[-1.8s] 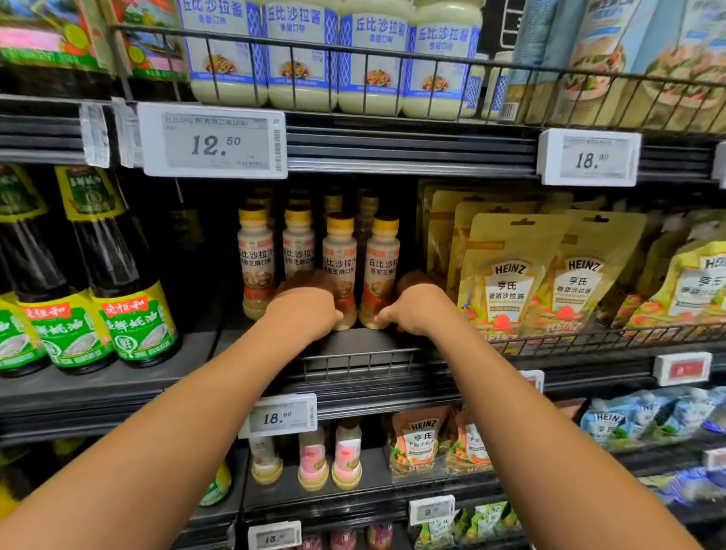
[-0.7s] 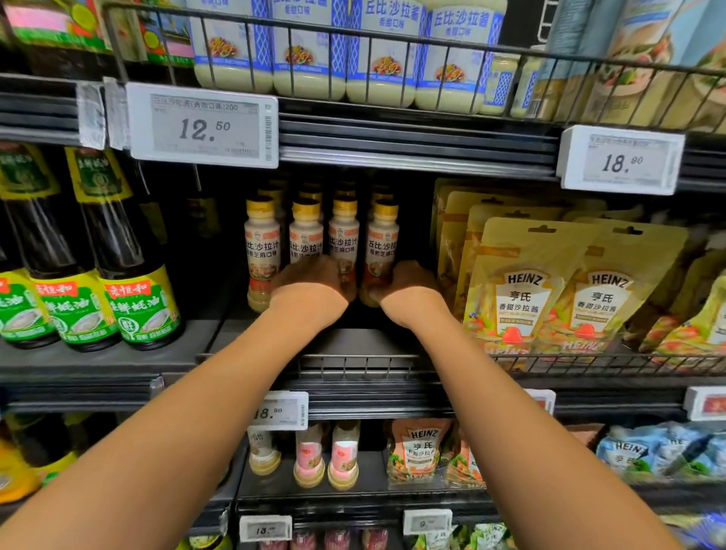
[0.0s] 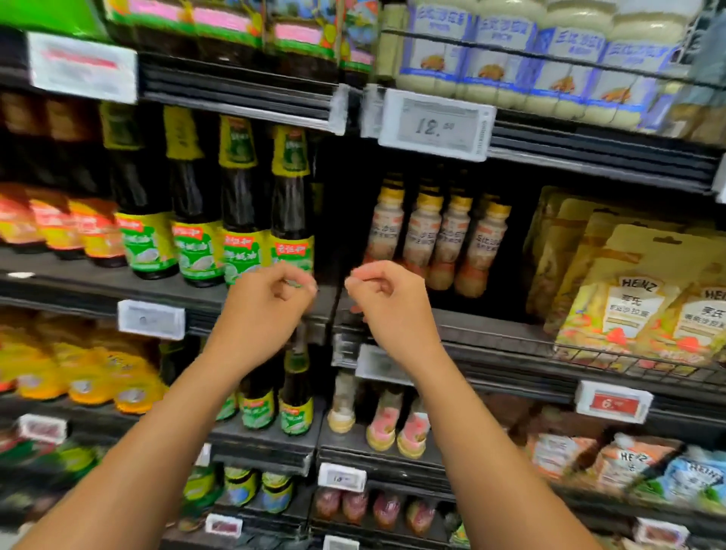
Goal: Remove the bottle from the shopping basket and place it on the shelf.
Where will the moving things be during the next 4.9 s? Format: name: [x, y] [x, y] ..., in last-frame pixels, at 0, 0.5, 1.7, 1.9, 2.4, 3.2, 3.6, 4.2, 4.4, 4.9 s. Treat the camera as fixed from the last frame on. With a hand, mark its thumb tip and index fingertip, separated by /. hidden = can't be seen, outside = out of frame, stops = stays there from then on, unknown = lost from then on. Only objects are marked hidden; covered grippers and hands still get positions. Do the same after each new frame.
yellow-capped sesame dressing bottle: hidden outside outside outside outside outside outside outside outside [226, 439]
yellow-capped sesame dressing bottle: hidden outside outside outside outside outside outside outside outside [303, 467]
left hand: [309, 287]/[314, 288] [29, 420]/[23, 424] outside outside outside outside outside outside [92, 541]/[91, 527] [246, 434]/[245, 410]
right hand: [349, 279]/[351, 280] [93, 406]/[83, 408] outside outside outside outside outside outside outside/[120, 542] [283, 469]/[296, 460]

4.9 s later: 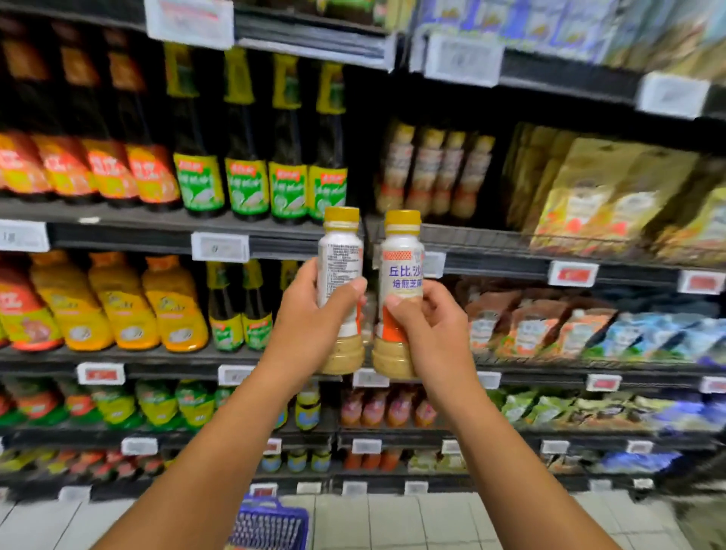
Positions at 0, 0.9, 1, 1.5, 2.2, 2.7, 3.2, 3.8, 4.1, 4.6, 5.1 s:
yellow-capped sesame dressing bottle: [340, 289] [446, 184] [441, 175] [422, 159] [411, 181] [408, 184] [411, 183] [443, 186] [453, 183] [450, 182] [448, 179]
yellow-capped sesame dressing bottle: [399, 294] [496, 196] [488, 188] [462, 163] [446, 182] [442, 186] [444, 186] [476, 190] [483, 188] [479, 186] [477, 182]
left hand: [357, 280]/[354, 266] [487, 179]/[449, 171] [479, 169]/[445, 163] [449, 156]/[427, 143] [433, 189]/[419, 167] [426, 198]/[401, 164] [428, 209]/[409, 177] [452, 213]/[426, 191] [443, 206]/[431, 193] [442, 205]/[426, 175] [430, 193]/[418, 177]
right hand: [386, 298]/[394, 291] [479, 199]/[486, 196] [472, 190]/[480, 188] [449, 164]/[457, 167] [431, 189]/[442, 194] [426, 206]/[439, 200] [429, 206]/[446, 201] [460, 210]/[474, 205] [474, 211]/[482, 205] [476, 206]/[482, 197] [480, 205]/[481, 199]

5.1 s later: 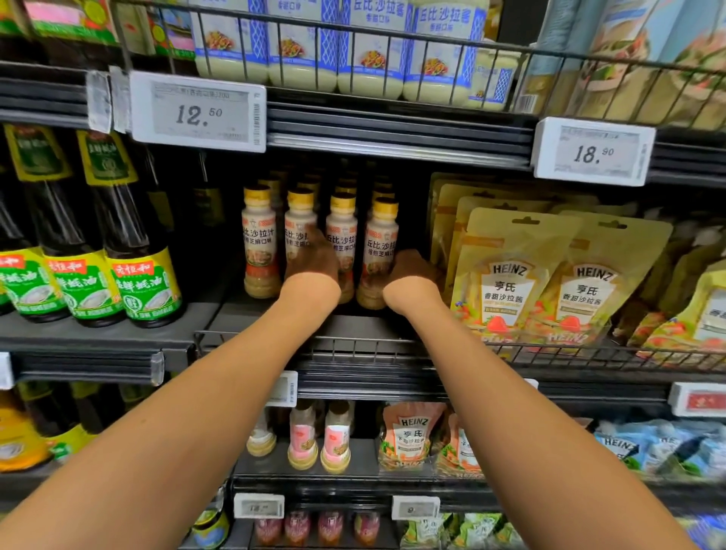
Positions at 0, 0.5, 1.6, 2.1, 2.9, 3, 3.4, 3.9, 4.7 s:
left hand: [320, 266]/[308, 245] [297, 275]/[281, 271] outside outside outside outside outside outside outside
right hand: [385, 282]/[392, 271] [331, 269]/[342, 274] outside outside outside outside outside outside outside

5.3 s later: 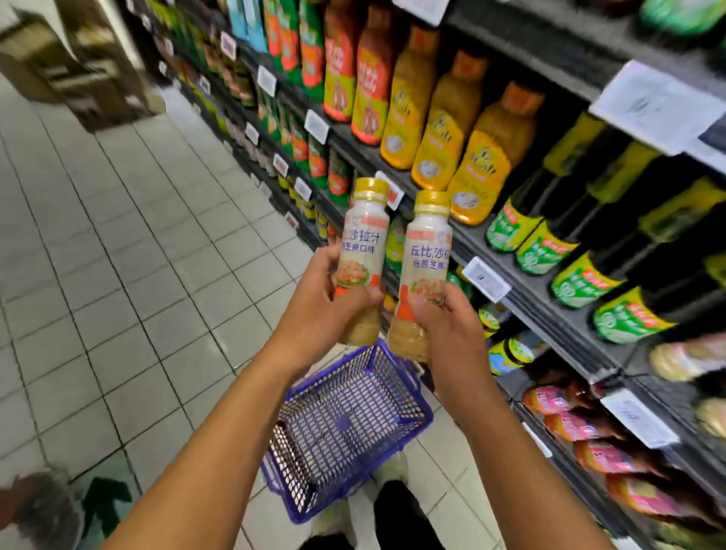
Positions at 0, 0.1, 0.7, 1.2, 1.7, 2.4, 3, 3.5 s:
yellow-capped sesame dressing bottle: [362, 261] [383, 247] outside outside outside outside outside outside
yellow-capped sesame dressing bottle: [421, 276] [451, 266] outside hidden hidden outside outside outside
left hand: [373, 293]/[363, 258] [397, 283]/[384, 238] outside unknown
right hand: [408, 297]/[404, 293] [436, 291]/[430, 286] outside unknown

